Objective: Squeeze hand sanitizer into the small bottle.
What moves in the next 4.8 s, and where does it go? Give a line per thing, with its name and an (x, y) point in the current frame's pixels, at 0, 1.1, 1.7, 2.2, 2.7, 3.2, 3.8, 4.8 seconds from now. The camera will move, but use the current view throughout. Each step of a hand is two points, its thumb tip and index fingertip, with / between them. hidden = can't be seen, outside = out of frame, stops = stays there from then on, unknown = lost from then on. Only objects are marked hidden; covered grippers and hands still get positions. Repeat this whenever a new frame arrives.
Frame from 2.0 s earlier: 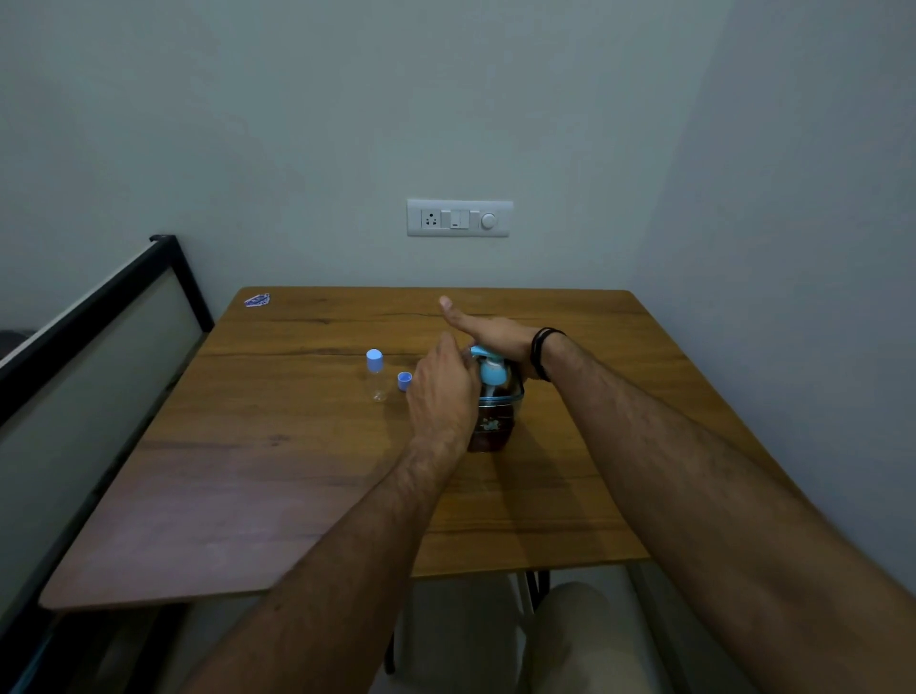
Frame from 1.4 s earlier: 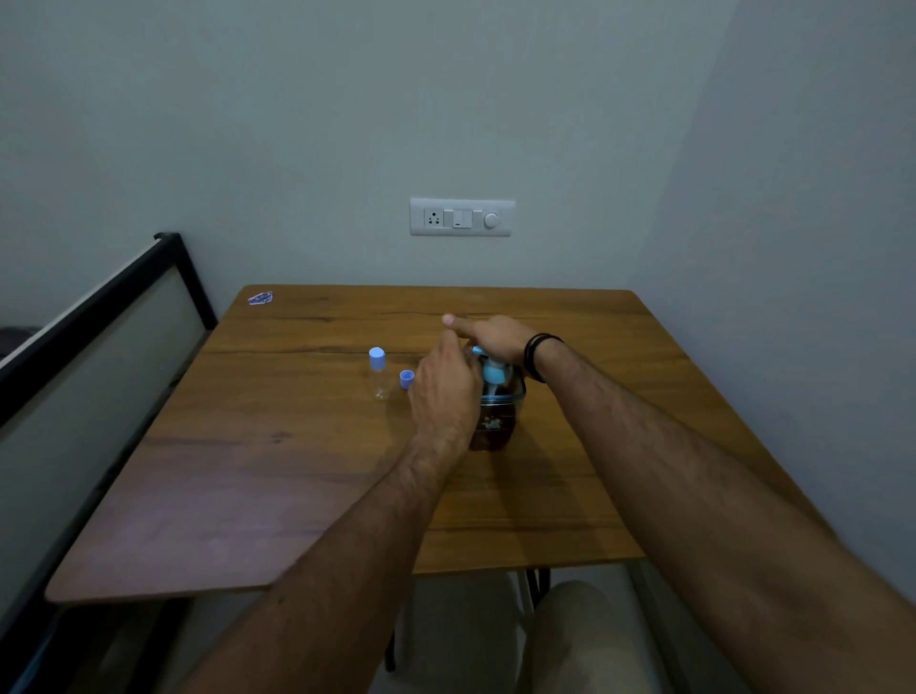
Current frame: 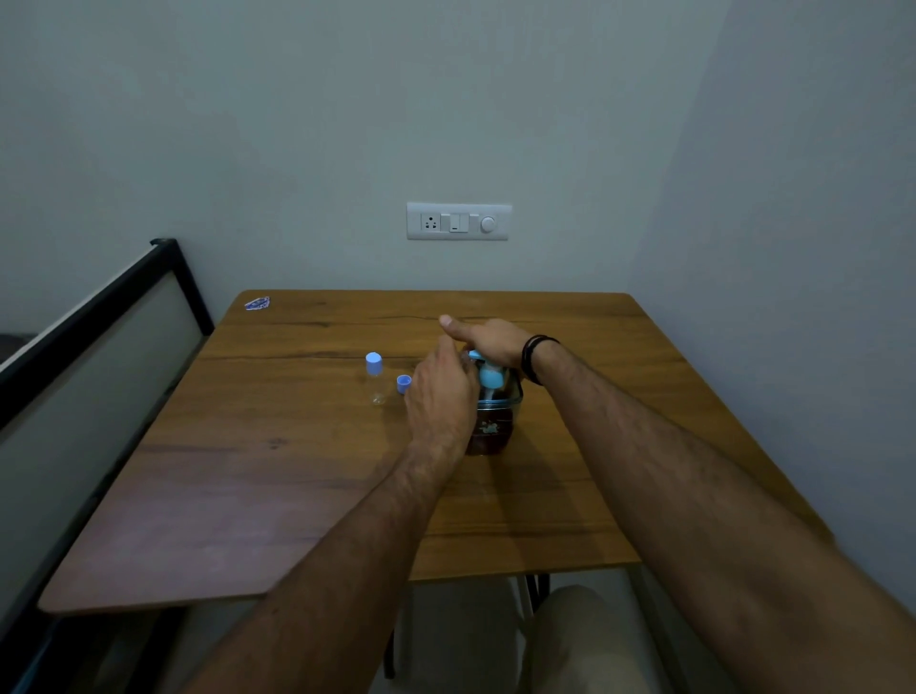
right hand: (440, 314)/(463, 345) (437, 303)/(460, 342) (435, 311)/(462, 341) (438, 304)/(460, 344) (439, 298)/(457, 348) (446, 297)/(464, 339) (450, 297)/(466, 338) (449, 290)/(468, 335)

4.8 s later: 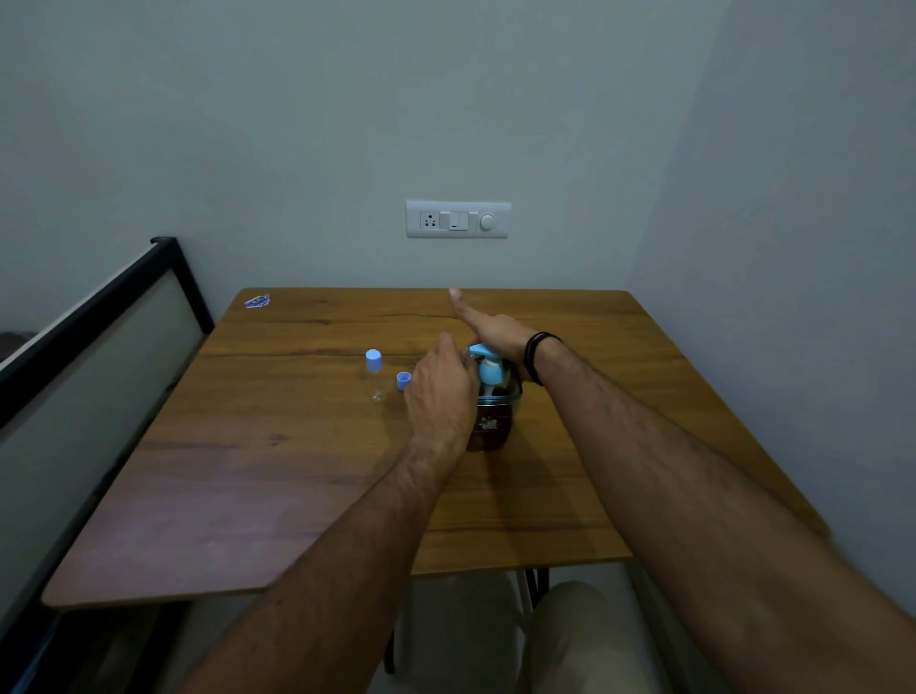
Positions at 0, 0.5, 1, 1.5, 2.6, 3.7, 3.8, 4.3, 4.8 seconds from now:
right hand: (448, 287)/(467, 332) (444, 288)/(462, 330) (446, 302)/(458, 340) (447, 307)/(458, 345) (452, 296)/(457, 342) (446, 296)/(457, 346) (447, 298)/(456, 343) (451, 309)/(458, 344) (446, 308)/(457, 342)

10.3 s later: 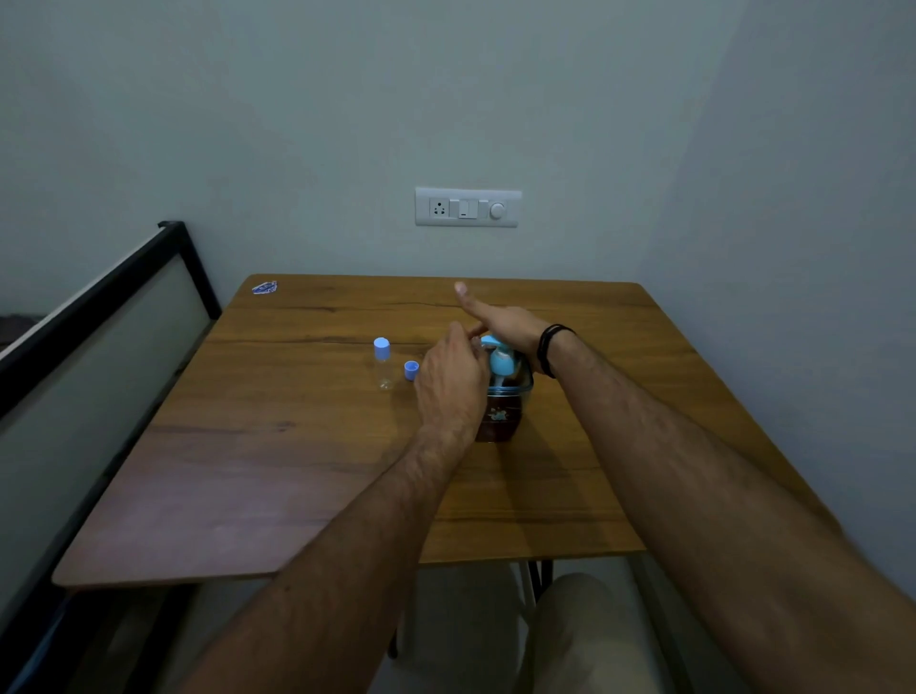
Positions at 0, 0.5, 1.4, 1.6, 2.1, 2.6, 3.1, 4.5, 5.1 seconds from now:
right hand: (450, 293)/(462, 341) (459, 294)/(466, 335) (460, 296)/(468, 333) (458, 287)/(468, 332) (459, 288)/(470, 327) (457, 297)/(471, 325) (459, 293)/(470, 333) stops

